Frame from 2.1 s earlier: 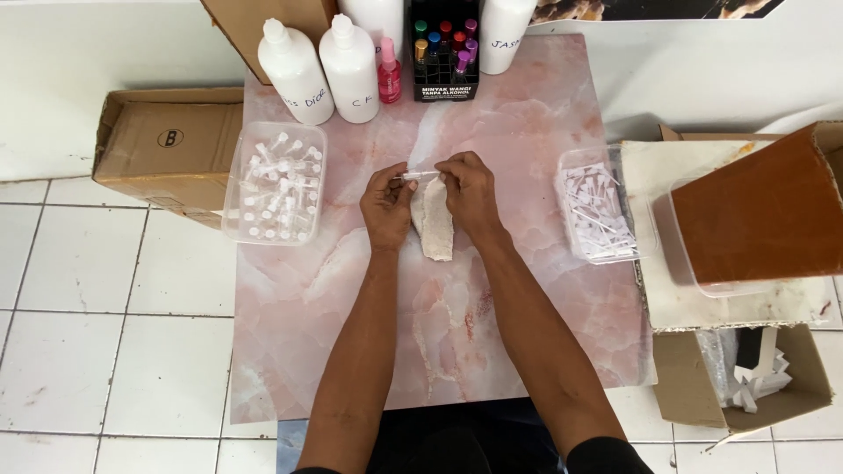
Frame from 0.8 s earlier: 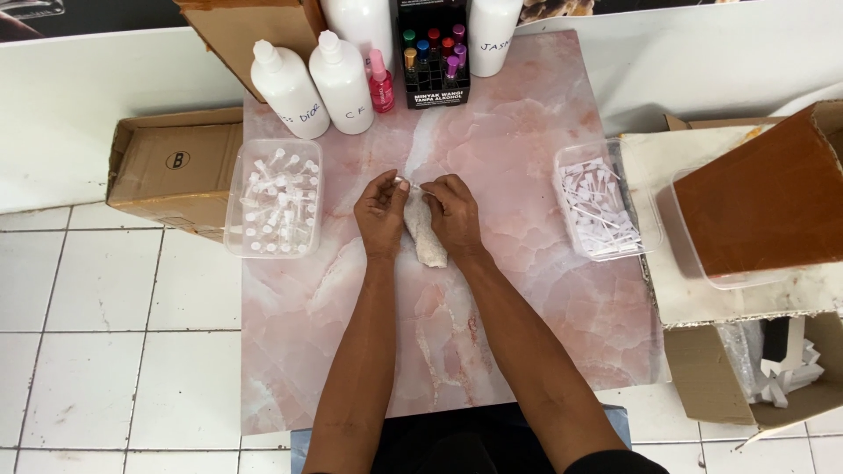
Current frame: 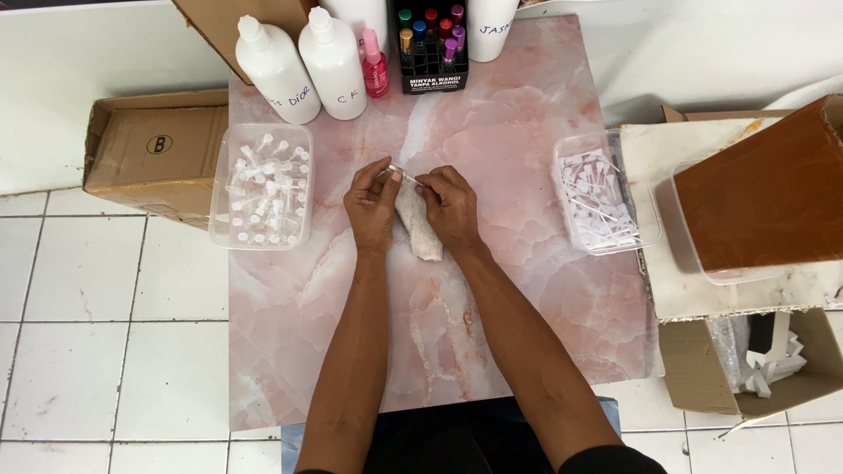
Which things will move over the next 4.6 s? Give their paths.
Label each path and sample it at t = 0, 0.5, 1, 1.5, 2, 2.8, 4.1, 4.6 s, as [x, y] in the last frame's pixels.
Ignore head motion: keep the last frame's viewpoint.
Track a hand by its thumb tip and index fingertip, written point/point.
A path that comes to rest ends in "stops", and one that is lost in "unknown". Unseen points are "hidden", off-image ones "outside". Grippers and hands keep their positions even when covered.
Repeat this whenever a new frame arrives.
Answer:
right hand: [418, 181]/[414, 179] [421, 179]/[414, 176] [418, 178]/[413, 180] [418, 178]/[415, 177] [427, 175]/[417, 174] [418, 177]/[415, 173] [426, 178]/[419, 177] [423, 167]/[419, 158]

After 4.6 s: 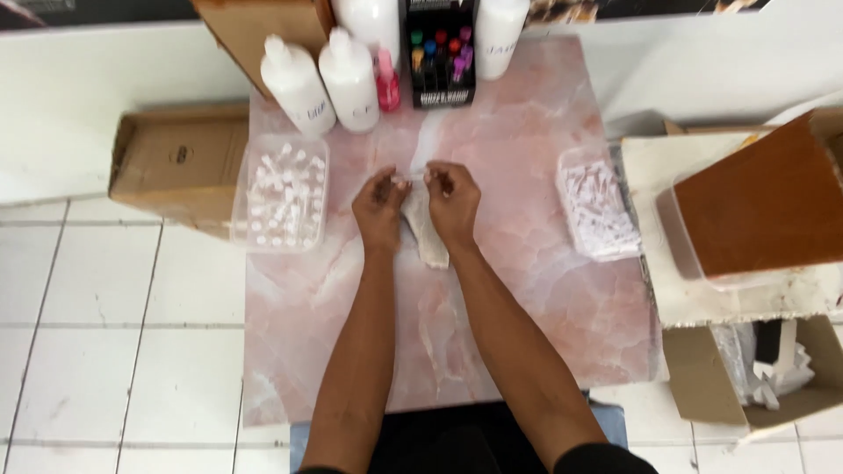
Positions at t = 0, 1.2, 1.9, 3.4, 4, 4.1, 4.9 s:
right hand: [431, 175]/[427, 166] [428, 190]/[426, 192] [427, 189]/[422, 189] [423, 192]/[416, 187] [425, 192]/[419, 189] [425, 190]/[419, 187] [433, 189]/[419, 187]

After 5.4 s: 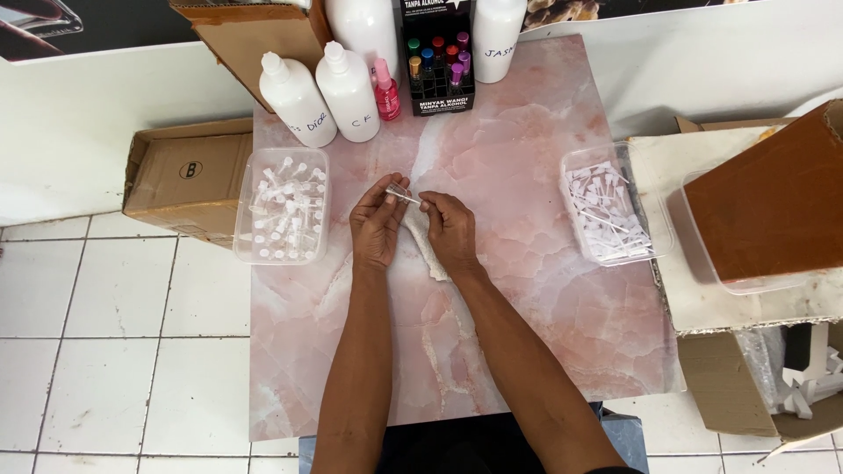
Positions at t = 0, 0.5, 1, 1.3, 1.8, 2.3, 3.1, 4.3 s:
thin white plastic applicator stick: [404, 198] [407, 199] [428, 199] [425, 208] [437, 204] [417, 197] [411, 196] [407, 199]
right hand: [426, 201]/[418, 195] [429, 200]/[422, 200] [438, 193]/[431, 186] [433, 199]/[433, 186] [435, 198]/[440, 185] [423, 201]/[424, 191] [432, 209]/[416, 180] [420, 205]/[414, 205]

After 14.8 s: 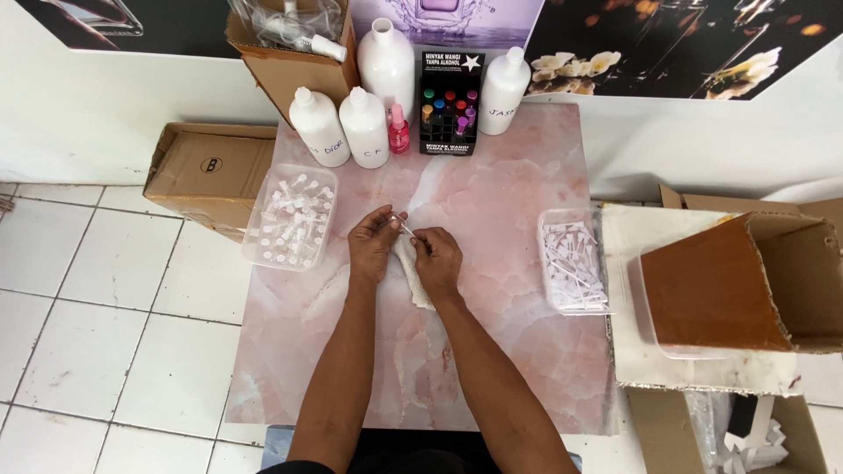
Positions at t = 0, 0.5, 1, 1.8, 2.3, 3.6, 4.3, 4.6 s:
left hand: [402, 222]/[392, 207] [400, 224]/[395, 212] [400, 232]/[397, 223] [404, 229]/[400, 216] [401, 228]/[395, 216] [395, 228]/[395, 220] [395, 225]/[398, 226] [387, 226]/[386, 218]

